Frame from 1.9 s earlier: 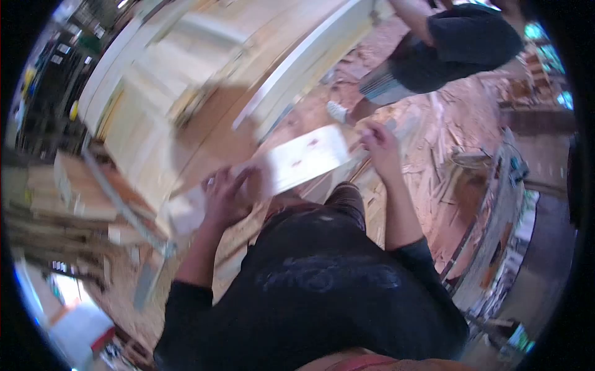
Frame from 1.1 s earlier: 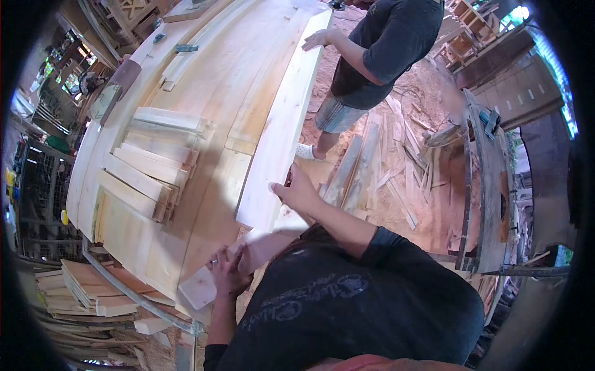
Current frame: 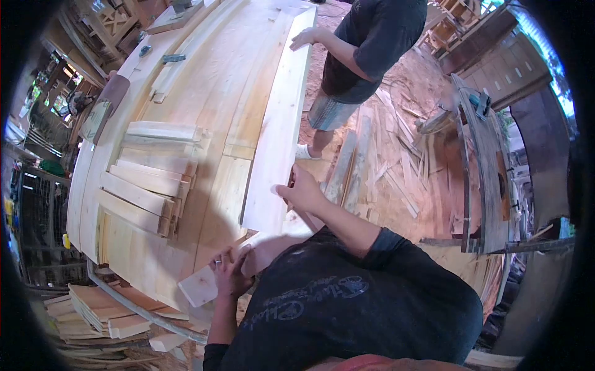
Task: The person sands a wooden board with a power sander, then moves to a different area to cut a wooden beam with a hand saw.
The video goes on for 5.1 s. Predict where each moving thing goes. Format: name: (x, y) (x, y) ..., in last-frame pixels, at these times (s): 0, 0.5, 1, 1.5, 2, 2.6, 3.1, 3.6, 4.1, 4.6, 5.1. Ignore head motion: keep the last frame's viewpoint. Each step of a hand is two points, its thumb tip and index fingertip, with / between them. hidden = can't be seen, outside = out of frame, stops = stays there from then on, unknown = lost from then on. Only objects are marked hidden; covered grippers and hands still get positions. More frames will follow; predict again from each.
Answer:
short pale wooden board: (247, 259) (242, 245) (225, 230) (227, 223) (232, 220) (231, 232) (241, 228) (251, 223) stops
orange and grey power sander with yellow disc: hidden hidden hidden (277, 20) (274, 78) (303, 126) (330, 182) (320, 190) (317, 186) (313, 185) (310, 180)
long pale wooden plank: (282, 116) (253, 92) (253, 92) (253, 92) (253, 92) (253, 92) (253, 92) (253, 92) (253, 92) (253, 92) hidden
left hand: (250, 276)/(248, 247) (240, 269)/(234, 241) (231, 253)/(215, 224) (240, 240)/(223, 213) (261, 210)/(245, 197) (268, 230)/(253, 196) (241, 209)/(235, 208) (242, 205)/(238, 211) stops
right hand: (275, 188)/(282, 172) (234, 171)/(238, 143) (317, 131)/(320, 120) (319, 68)/(325, 58) (292, 90)/(285, 77) (310, 147)/(312, 139) (331, 203)/(330, 195) (318, 215)/(319, 202) (316, 212)/(319, 199) (313, 211)/(317, 198) (312, 209)/(316, 195)

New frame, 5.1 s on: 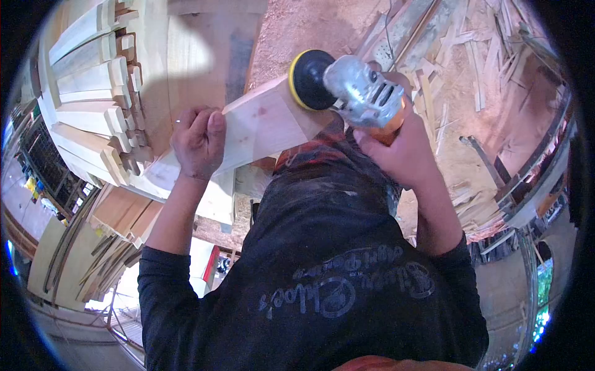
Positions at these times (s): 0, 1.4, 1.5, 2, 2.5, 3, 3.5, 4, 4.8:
short pale wooden board: (244, 130) (250, 127) (250, 126) (211, 158) (106, 220) (90, 177) (250, 147) (250, 141) (250, 139)
orange and grey power sander with yellow disc: (370, 100) (402, 102) (426, 108) (462, 133) (462, 145) (448, 141) (468, 167) (398, 150) (383, 118)
left hand: (220, 112)/(218, 112) (226, 116)/(217, 104) (258, 128)/(240, 95) (232, 220)/(218, 133) (96, 284)/(46, 131) (40, 240)/(49, 70) (299, 144)/(288, 89) (277, 159)/(238, 106) (281, 160)/(238, 106)
right hand: (356, 138)/(376, 98) (378, 128)/(393, 98) (395, 128)/(404, 104) (425, 132)/(435, 112) (424, 142)/(433, 117) (411, 142)/(423, 120) (428, 166)/(440, 139) (378, 167)/(391, 125) (368, 152)/(387, 111)

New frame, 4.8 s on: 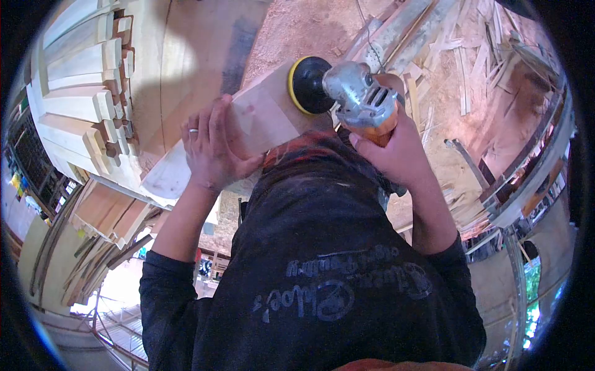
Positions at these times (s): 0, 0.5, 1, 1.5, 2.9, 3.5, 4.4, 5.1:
short pale wooden board: (234, 130) (230, 129) (232, 126) (229, 128) (234, 127) (234, 128) (237, 127) (182, 115)
orange and grey power sander with yellow disc: (365, 105) (361, 97) (358, 95) (351, 89) (363, 101) (355, 83) (410, 103) (415, 114)
left hand: (263, 152)/(224, 96) (265, 152)/(224, 95) (266, 153)/(224, 96) (264, 154)/(224, 97) (266, 154)/(224, 96) (267, 154)/(224, 96) (253, 161)/(231, 80) (163, 93)/(160, 84)
right hand: (350, 141)/(369, 104) (348, 136)/(367, 101) (346, 132)/(367, 94) (342, 123)/(360, 83) (351, 134)/(365, 97) (346, 117)/(366, 80) (392, 130)/(403, 105) (393, 140)/(408, 110)

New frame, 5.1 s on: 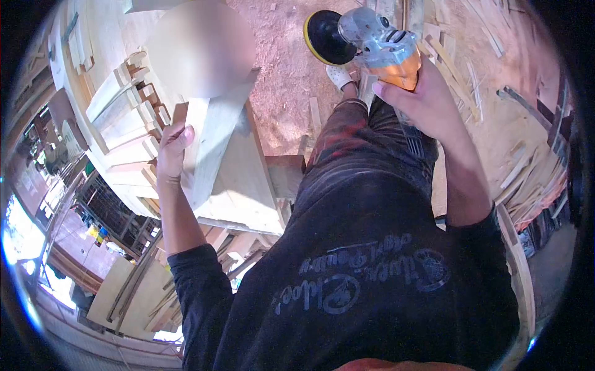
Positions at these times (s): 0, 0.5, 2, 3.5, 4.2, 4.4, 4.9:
short pale wooden board: (212, 139) (216, 131) (253, 159) stops
orange and grey power sander with yellow disc: (387, 54) (378, 59) (338, 104) (342, 107) (342, 110) (327, 79) (331, 84)
left hand: (189, 127)/(190, 122) (203, 135)/(202, 120) (222, 153)/(225, 146) stops
right hand: (376, 89)/(381, 54) (376, 95)/(382, 58) (356, 116)/(332, 83) (358, 121)/(335, 84) (360, 126)/(334, 88) (348, 111)/(330, 74) (347, 108)/(327, 73)

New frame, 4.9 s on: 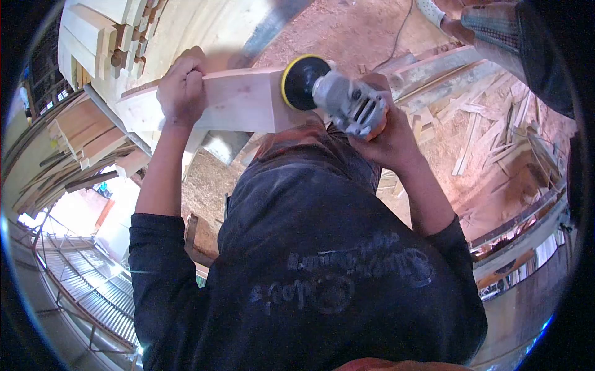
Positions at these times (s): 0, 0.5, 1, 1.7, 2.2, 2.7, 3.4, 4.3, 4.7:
short pale wooden board: (217, 102) (216, 102) (212, 100) (210, 101) (219, 103) (210, 56) (206, 59) (232, 93) (230, 94)
orange and grey power sander with yellow disc: (353, 109) (341, 120) (336, 128) (342, 120) (439, 121) (422, 147) (411, 147) (363, 129) (343, 121)
left hand: (193, 72)/(199, 71) (193, 72)/(198, 72) (192, 73)/(196, 72) (191, 70)/(198, 70) (267, 117)/(289, 91) (228, 71)/(276, 33) (224, 70)/(274, 24) (226, 76)/(227, 63) (225, 73)/(228, 64)
right hand: (347, 137)/(360, 98) (339, 148)/(355, 106) (336, 155)/(349, 114) (343, 146)/(354, 102) (414, 132)/(431, 115) (398, 158)/(414, 143) (387, 161)/(405, 147) (351, 161)/(369, 125) (333, 154)/(354, 112)

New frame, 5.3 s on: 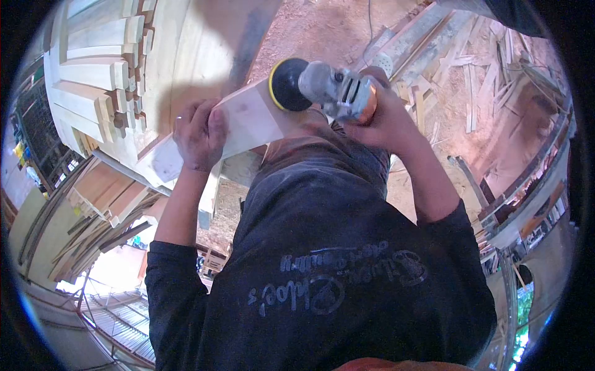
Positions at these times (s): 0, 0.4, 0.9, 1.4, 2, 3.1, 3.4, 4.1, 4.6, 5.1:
short pale wooden board: (227, 127) (226, 128) (228, 125) (229, 124) (214, 136) (163, 131) (163, 131) (155, 140) (159, 136) (157, 135)
orange and grey power sander with yellow disc: (342, 94) (345, 95) (343, 130) (344, 138) (406, 87) (435, 69) (447, 67) hidden hidden hidden
left hand: (220, 109)/(217, 101) (219, 109)/(217, 102) (219, 110)/(217, 102) (219, 109)/(217, 102) (286, 129)/(287, 95) (366, 186)/(358, 146) (375, 198)/(370, 172) (188, 137)/(198, 128) (186, 116)/(207, 117) (191, 91)/(181, 128)
right hand: (344, 131)/(350, 85) (341, 128)/(351, 88) (346, 157)/(349, 117) (343, 162)/(345, 124) (388, 110)/(399, 87) (425, 51)/(417, 44) (429, 52)/(421, 47) unknown

